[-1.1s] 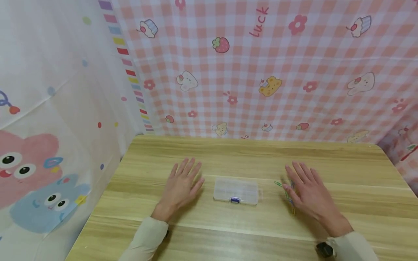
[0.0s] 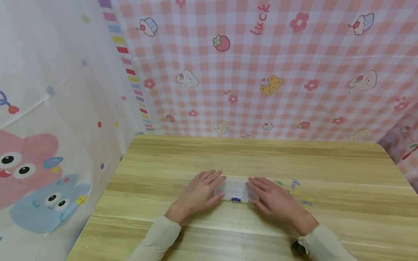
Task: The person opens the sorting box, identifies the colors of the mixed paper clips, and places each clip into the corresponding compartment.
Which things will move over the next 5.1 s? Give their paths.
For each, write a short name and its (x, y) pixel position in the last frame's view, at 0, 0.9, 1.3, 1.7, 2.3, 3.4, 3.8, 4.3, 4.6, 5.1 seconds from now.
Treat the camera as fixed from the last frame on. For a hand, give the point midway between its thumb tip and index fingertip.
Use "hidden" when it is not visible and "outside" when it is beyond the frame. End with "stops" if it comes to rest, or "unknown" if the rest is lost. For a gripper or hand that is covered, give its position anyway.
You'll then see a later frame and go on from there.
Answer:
left hand: (224, 183) (231, 192) (229, 189) (230, 188) (231, 187) (231, 186) (230, 189) stops
right hand: (245, 189) (244, 190) (245, 189) (242, 192) (237, 191) (237, 191) (241, 188) (248, 188) (249, 188) (252, 184)

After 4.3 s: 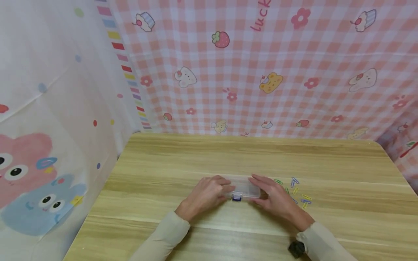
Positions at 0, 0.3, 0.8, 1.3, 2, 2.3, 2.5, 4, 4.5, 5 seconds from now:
left hand: (229, 190) (230, 190) (229, 191) (230, 188) (230, 178) (229, 171) (229, 168) (227, 177) (227, 182) (227, 183)
right hand: (247, 187) (249, 187) (251, 183) (251, 182) (253, 180) (254, 180) (254, 180) (252, 182) (252, 183) (265, 183)

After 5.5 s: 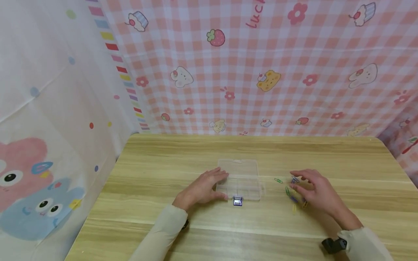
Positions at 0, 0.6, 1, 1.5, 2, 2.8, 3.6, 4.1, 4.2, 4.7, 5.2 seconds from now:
blue paper clip: (295, 179) (295, 179) (295, 178) (294, 177) (294, 178) (294, 176) (274, 178) (261, 176) (259, 177) (254, 178) (253, 179)
right hand: (285, 178) (289, 175) (291, 176) (292, 177) (292, 176) (292, 175) (273, 177) (262, 176) (261, 176) (256, 177) (255, 178)

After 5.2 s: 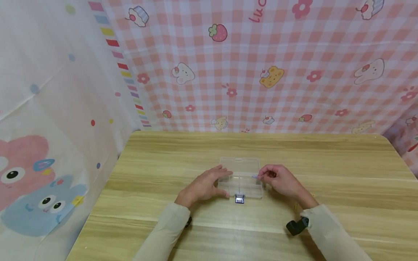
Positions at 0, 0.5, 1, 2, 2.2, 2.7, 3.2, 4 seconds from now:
blue paper clip: (295, 181) (295, 181) (295, 181) (295, 181) (296, 181) (295, 181) (296, 179) (284, 174)
right hand: (257, 176) (264, 175) (289, 173) (290, 177) (290, 177) (292, 177) (294, 175) (283, 171)

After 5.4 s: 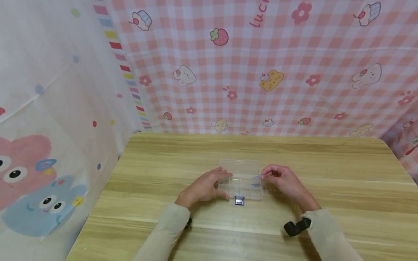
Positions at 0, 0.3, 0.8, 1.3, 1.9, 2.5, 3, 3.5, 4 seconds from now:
right hand: (258, 175) (257, 176) (256, 177) (259, 176) (292, 181) (306, 193) (304, 197) stops

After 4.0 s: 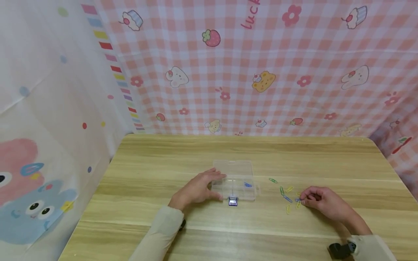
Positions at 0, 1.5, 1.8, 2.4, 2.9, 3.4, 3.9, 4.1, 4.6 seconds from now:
blue paper clip: (298, 199) (295, 190) (290, 186) (275, 179) (263, 175) (255, 175) (250, 177) (250, 178) (248, 182)
right hand: (296, 197) (293, 188) (287, 184) (274, 178) (262, 174) (254, 174) (252, 176) stops

